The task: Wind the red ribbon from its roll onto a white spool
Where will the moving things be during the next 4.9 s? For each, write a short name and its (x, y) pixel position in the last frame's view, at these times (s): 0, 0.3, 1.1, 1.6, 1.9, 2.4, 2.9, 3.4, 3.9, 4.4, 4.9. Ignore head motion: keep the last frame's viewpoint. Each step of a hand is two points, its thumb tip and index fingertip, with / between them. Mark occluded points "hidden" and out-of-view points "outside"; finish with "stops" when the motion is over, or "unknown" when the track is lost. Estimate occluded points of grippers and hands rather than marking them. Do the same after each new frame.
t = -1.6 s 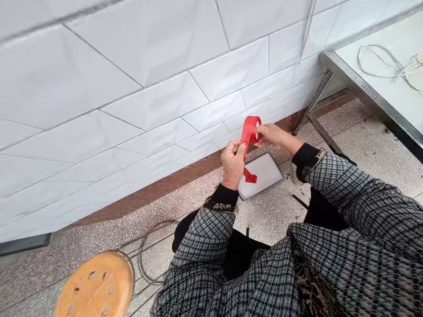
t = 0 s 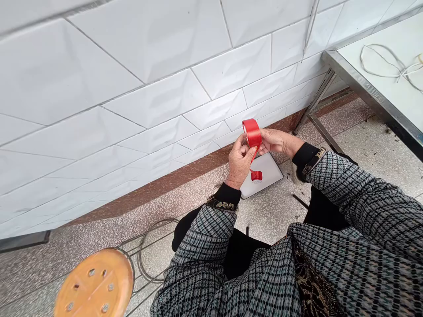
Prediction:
small red ribbon roll: (256, 176) (253, 176) (248, 180) (253, 169) (251, 176) (240, 185) stops
right hand: (245, 133)/(249, 139) (246, 132)/(249, 138) (245, 141)/(246, 138) (244, 136)/(246, 138) (246, 133)/(247, 136) (245, 138)/(245, 138) (245, 134)/(248, 132) (246, 134)/(247, 135) (245, 135)/(245, 139) (251, 134)/(252, 129) (249, 131)/(251, 135)

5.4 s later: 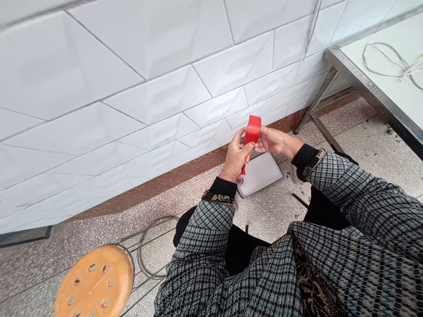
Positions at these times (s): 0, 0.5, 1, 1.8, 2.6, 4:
left hand: (258, 140)/(251, 128) (258, 145)/(250, 133) (259, 144)/(249, 134) (253, 137)/(244, 132) (257, 141)/(254, 150) (258, 145)/(250, 136)

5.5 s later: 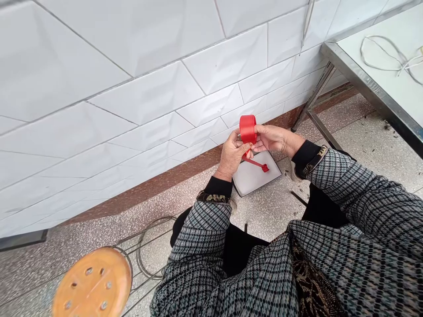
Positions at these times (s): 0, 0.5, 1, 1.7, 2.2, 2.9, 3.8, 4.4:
small red ribbon roll: (265, 168) (258, 168) (258, 169) (256, 168) (256, 167) (253, 164) (250, 162) (254, 169)
right hand: (244, 134)/(244, 135) (253, 135)/(251, 132) (247, 131)/(248, 131) (246, 132)/(247, 132) (250, 137)/(250, 130) (243, 127)/(246, 130) (248, 138)/(248, 131) (249, 130)/(249, 130)

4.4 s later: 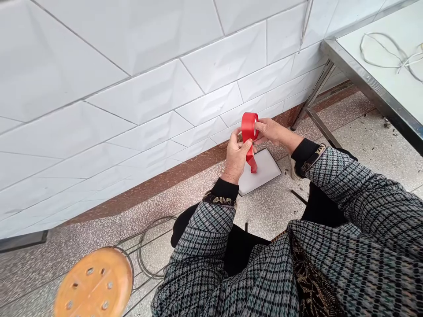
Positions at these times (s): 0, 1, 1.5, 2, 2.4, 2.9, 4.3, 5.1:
white spool wound with red ribbon: (250, 126) (250, 126) (251, 129) (249, 134) (251, 124) (253, 117) (251, 128) (250, 119)
small red ribbon roll: (254, 168) (265, 175) (263, 174) (252, 173) (255, 174) (259, 174) stops
left hand: (253, 137)/(245, 128) (255, 139)/(246, 128) (257, 142)/(248, 131) (253, 143)/(248, 138) (250, 135)/(248, 133) (246, 131)/(242, 137) (257, 141)/(248, 131) (246, 133)/(243, 140)

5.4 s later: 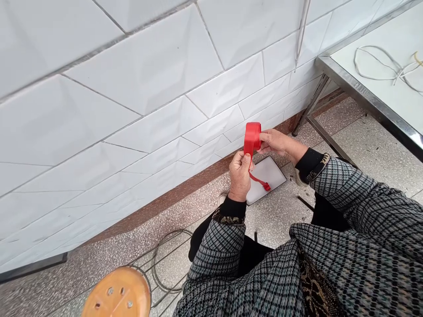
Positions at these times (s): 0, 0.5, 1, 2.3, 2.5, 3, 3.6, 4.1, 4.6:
small red ribbon roll: (266, 186) (260, 178) (260, 182) (265, 181) (269, 183) (262, 178) (258, 180) (266, 181) (260, 178)
left hand: (250, 151)/(248, 162) (256, 155)/(255, 162) (257, 155)/(248, 151) (257, 154)/(261, 162) (259, 154)/(263, 162) (258, 153)/(250, 153) (258, 157)/(252, 146) (261, 158)/(252, 147) (259, 152)/(257, 161)
right hand: (252, 141)/(254, 142) (253, 141)/(254, 142) (245, 142)/(247, 146) (255, 141)/(256, 140) (255, 142)/(255, 140) (246, 140)/(249, 145) (247, 142)/(249, 149) (256, 147)/(255, 142) (257, 136)/(259, 135)

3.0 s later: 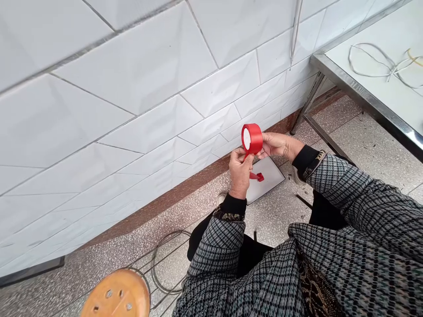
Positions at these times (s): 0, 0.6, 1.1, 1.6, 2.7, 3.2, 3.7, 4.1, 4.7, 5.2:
left hand: (254, 152)/(247, 153) (255, 156)/(249, 145) (258, 157)/(249, 146) (256, 151)/(254, 160) (254, 156)/(248, 144) (261, 158)/(250, 146) (254, 153)/(246, 150) (243, 149)/(244, 156) (255, 151)/(247, 150) (258, 155)/(249, 145)
right hand: (243, 139)/(246, 144) (243, 141)/(246, 148) (253, 146)/(252, 141) (254, 135)/(256, 134) (241, 137)/(244, 145) (240, 143)/(243, 149) (256, 140)/(257, 137) (255, 139)/(254, 140) (244, 140)/(247, 143) (242, 143)/(247, 148)

